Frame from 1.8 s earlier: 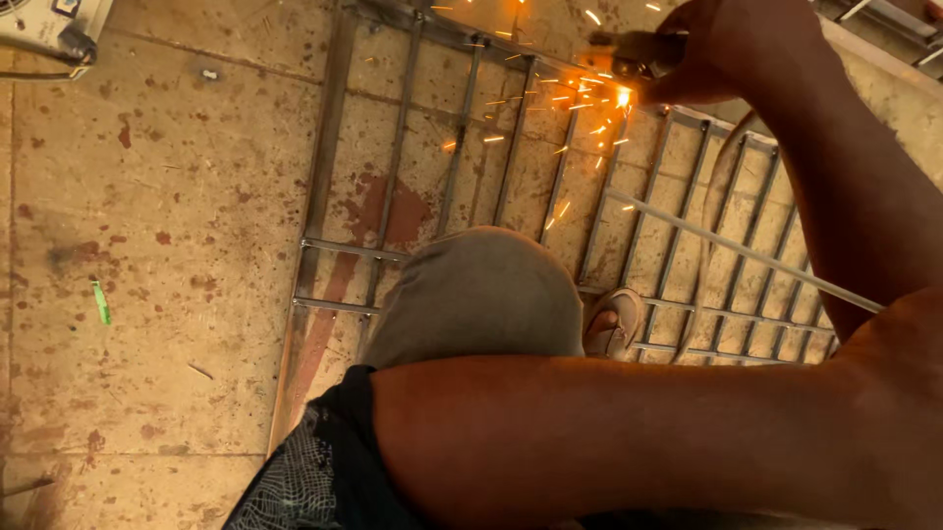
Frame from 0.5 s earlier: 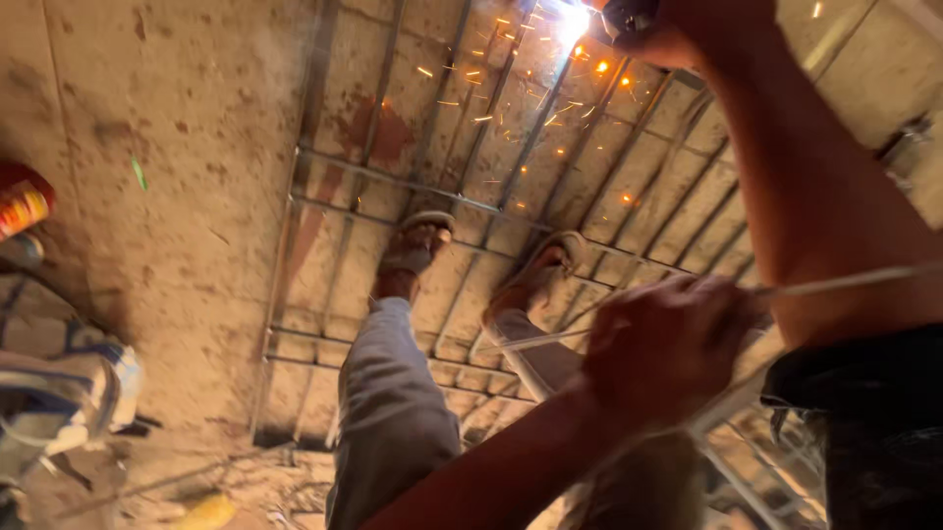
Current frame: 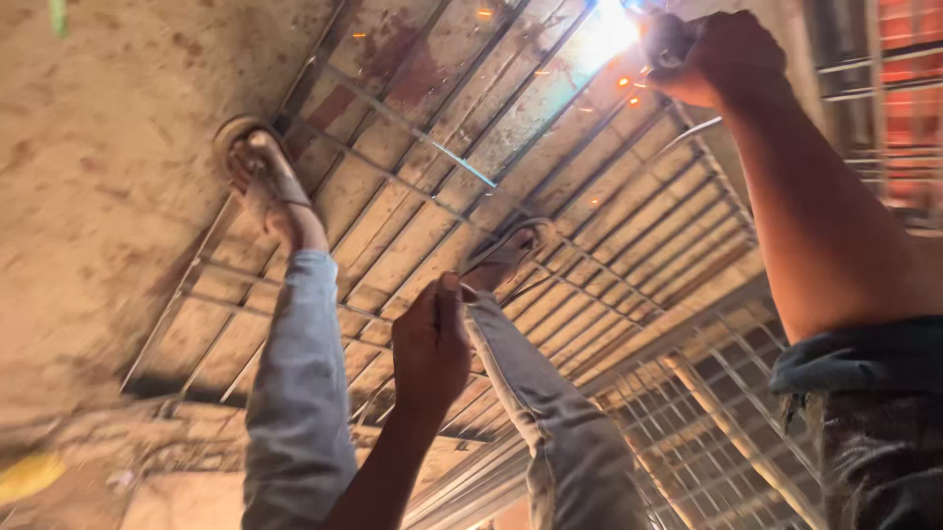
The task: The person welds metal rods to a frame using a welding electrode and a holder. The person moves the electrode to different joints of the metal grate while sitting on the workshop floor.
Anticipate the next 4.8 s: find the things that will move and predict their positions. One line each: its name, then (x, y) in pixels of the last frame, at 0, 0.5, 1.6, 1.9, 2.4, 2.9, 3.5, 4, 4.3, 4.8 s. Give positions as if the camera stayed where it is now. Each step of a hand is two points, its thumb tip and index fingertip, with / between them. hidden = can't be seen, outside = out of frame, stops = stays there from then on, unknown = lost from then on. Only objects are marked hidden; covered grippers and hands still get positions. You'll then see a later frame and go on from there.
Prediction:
black and yellow electrode holder: (666, 41) (667, 36) outside outside outside outside outside outside outside outside
long grey welding electrode: (603, 242) (380, 166) (375, 113) (364, 118) (353, 118) (355, 110) (358, 110) (353, 104) (353, 105) (364, 106)
left hand: (459, 282)/(473, 298) (354, 209)/(393, 238) (358, 176)/(404, 202) (347, 174)/(392, 199) (334, 171)/(365, 166) (338, 169)/(386, 193) (341, 167)/(401, 194) stops
right hand: (647, 82)/(691, 55) (657, 96)/(697, 33) (652, 34)/outside (646, 30)/outside (639, 30)/outside outside outside outside outside outside

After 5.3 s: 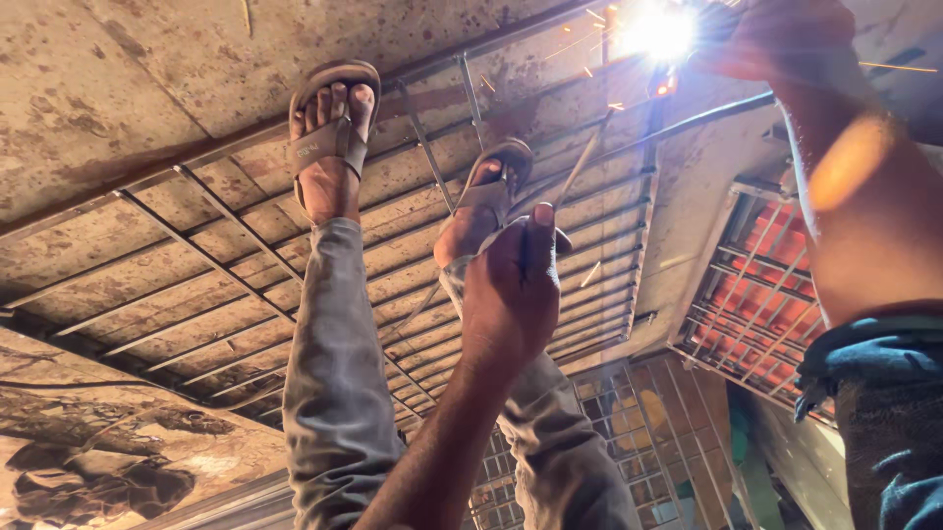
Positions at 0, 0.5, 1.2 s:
long grey welding electrode: (579, 165) (595, 164) (595, 154)

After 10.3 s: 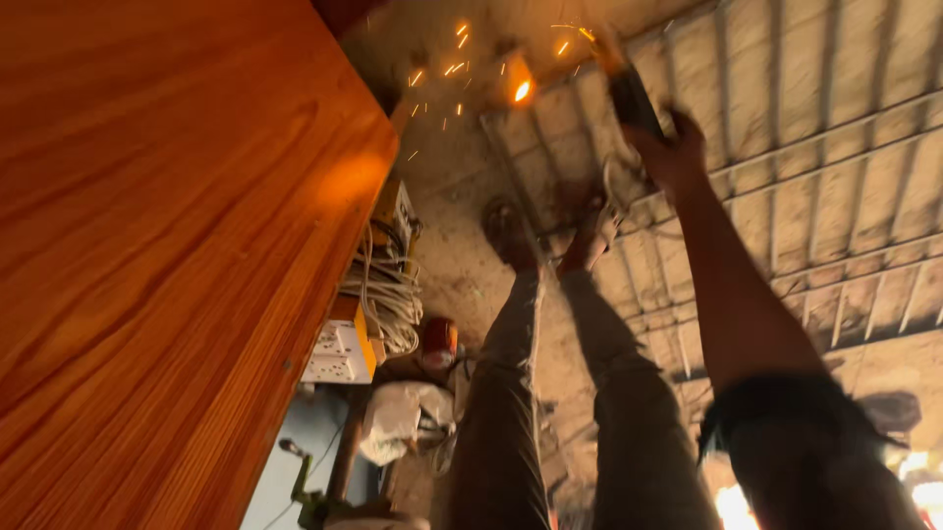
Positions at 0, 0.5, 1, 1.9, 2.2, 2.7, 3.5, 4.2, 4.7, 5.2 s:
black and yellow electrode holder: (631, 97) outside outside outside outside outside outside (613, 356) (547, 217) (533, 231)
long grey welding electrode: hidden (126, 428) outside hidden hidden hidden outside (581, 241) (563, 139) (548, 155)
right hand: (627, 132)/(662, 100) outside outside outside outside outside outside (577, 387)/(602, 363) (510, 242)/(557, 230) (501, 267)/(546, 246)

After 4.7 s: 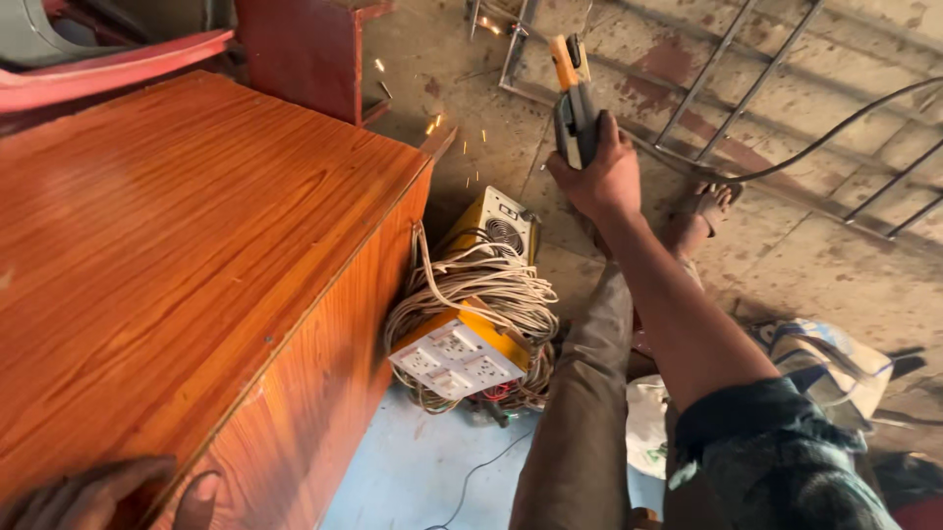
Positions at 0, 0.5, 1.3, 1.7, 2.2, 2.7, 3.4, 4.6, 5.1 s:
black and yellow electrode holder: (575, 106) (572, 131) (557, 136) (558, 142) (557, 136) (557, 135) (563, 133) (548, 143) (548, 142)
long grey welding electrode: (519, 24) (520, 50) (520, 42) (524, 52) (523, 45) (523, 46) (535, 51) (515, 60) (520, 68)
left hand: (206, 476)/(150, 468) (207, 466)/(153, 460) (207, 454)/(142, 452) (217, 447)/(162, 447) (214, 451)/(153, 457) (208, 459)/(140, 453) (211, 459)/(145, 451) (215, 472)/(142, 451) (211, 461)/(144, 445)
right hand: (549, 158)/(605, 109) (560, 188)/(606, 135) (527, 184)/(580, 158) (530, 192)/(569, 164) (527, 185)/(564, 161) (527, 184)/(576, 158) (533, 183)/(569, 160) (521, 193)/(573, 164) (521, 191)/(561, 164)

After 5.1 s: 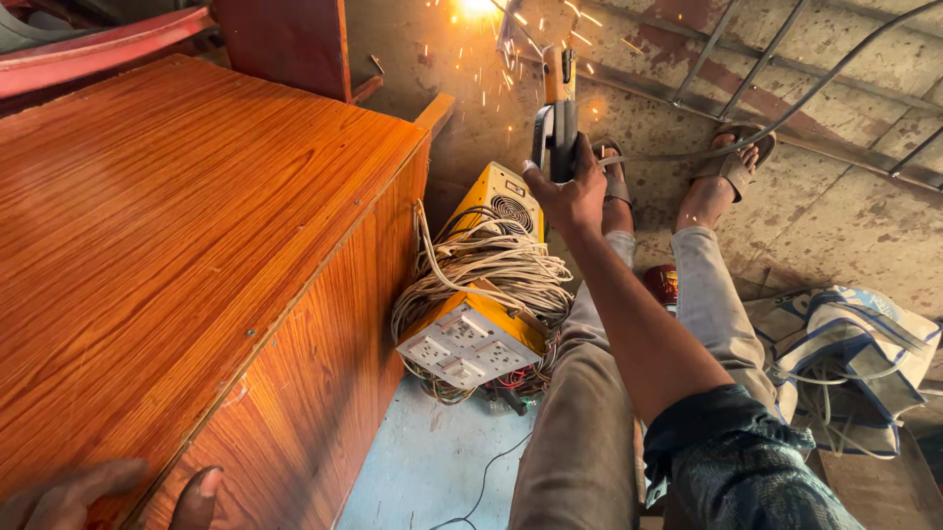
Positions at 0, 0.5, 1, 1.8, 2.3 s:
black and yellow electrode holder: (557, 113) (662, 163) outside outside hidden
long grey welding electrode: (523, 32) (642, 75) hidden hidden hidden
left hand: (207, 470)/(134, 455) (229, 413)/(162, 434) (247, 330)/(193, 329) outside/(592, 507) outside
right hand: (530, 168)/(572, 137) (623, 220)/(672, 193) outside outside outside

